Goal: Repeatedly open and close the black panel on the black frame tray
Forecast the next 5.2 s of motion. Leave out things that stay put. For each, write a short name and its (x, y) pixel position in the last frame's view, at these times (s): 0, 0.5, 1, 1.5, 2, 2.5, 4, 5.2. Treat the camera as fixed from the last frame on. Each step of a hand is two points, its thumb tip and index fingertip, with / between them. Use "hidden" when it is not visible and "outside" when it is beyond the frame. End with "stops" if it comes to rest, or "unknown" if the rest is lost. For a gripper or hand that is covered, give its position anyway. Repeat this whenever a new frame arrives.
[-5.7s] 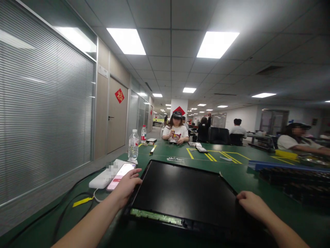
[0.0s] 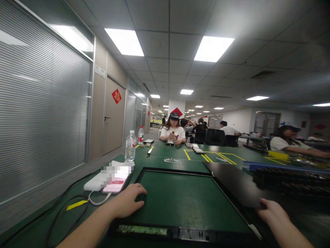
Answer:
flat black screen panel: hidden hidden hidden (241, 173) (226, 174) (212, 175) (192, 173) (182, 192)
left hand: (144, 203)/(148, 195) (145, 202)/(149, 194) (145, 201)/(148, 194) (143, 198)/(148, 191) (139, 182)/(144, 177) (135, 164)/(139, 165) (140, 172)/(139, 163) (140, 182)/(140, 177)

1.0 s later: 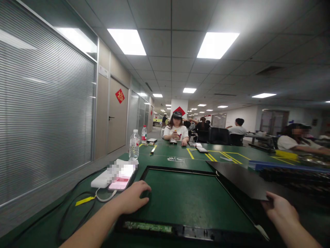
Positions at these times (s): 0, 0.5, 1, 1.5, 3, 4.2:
flat black screen panel: hidden (247, 173) (232, 173) (217, 174) (197, 172) (187, 190)
left hand: (150, 199)/(153, 192) (148, 196)/(152, 189) (144, 180)/(148, 175) (140, 163)/(144, 164) (144, 170)/(143, 161) (145, 180)/(145, 175)

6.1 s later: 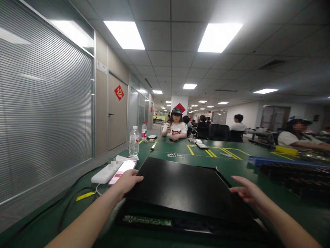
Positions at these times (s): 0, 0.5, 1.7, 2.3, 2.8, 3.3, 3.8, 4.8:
left hand: (145, 178)/(145, 177) (147, 180)/(148, 178) (146, 180)/(147, 182) (145, 181)/(145, 183) (145, 179)/(146, 180) (143, 183)/(144, 184) (142, 185)/(143, 186) (141, 186)/(141, 186)
right hand: (233, 177)/(231, 177) (235, 176)/(233, 177) (228, 181)/(229, 180) (229, 182)/(229, 183) (231, 183)/(231, 183) (231, 183)/(231, 183) (233, 185)/(231, 185) (233, 188)/(232, 188)

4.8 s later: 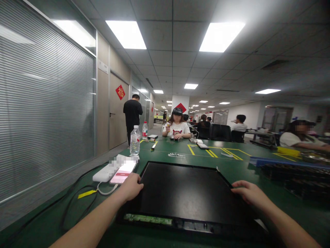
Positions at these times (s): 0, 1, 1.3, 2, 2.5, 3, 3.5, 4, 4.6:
left hand: (141, 185)/(141, 185) (144, 195)/(146, 182) (146, 210)/(155, 191) (143, 212)/(153, 199) (139, 212)/(153, 201) (138, 212)/(153, 203) (139, 212)/(153, 203) (138, 186)/(143, 183) (135, 186)/(142, 184)
right hand: (234, 188)/(233, 188) (234, 188)/(232, 188) (234, 188)/(232, 188) (234, 188)/(232, 187) (235, 188)/(232, 187) (234, 188)/(232, 188) (235, 189)/(231, 188) (237, 187)/(232, 185) (243, 198)/(232, 192)

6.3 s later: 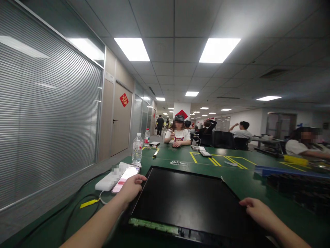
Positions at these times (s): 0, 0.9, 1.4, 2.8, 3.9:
flat black screen panel: (191, 198) (189, 198) (191, 198) (191, 197) (194, 189)
black frame tray with green circuit board: (191, 203) (188, 203) (190, 206) (191, 206) (191, 212)
left hand: (140, 191)/(146, 180) (149, 185)/(145, 177) (147, 190)/(153, 183) (156, 186)/(155, 183) (152, 179)/(156, 162)
right hand: (251, 210)/(240, 206) (250, 210)/(239, 206) (249, 210)/(239, 206) (250, 210)/(240, 206) (241, 197)/(239, 198)

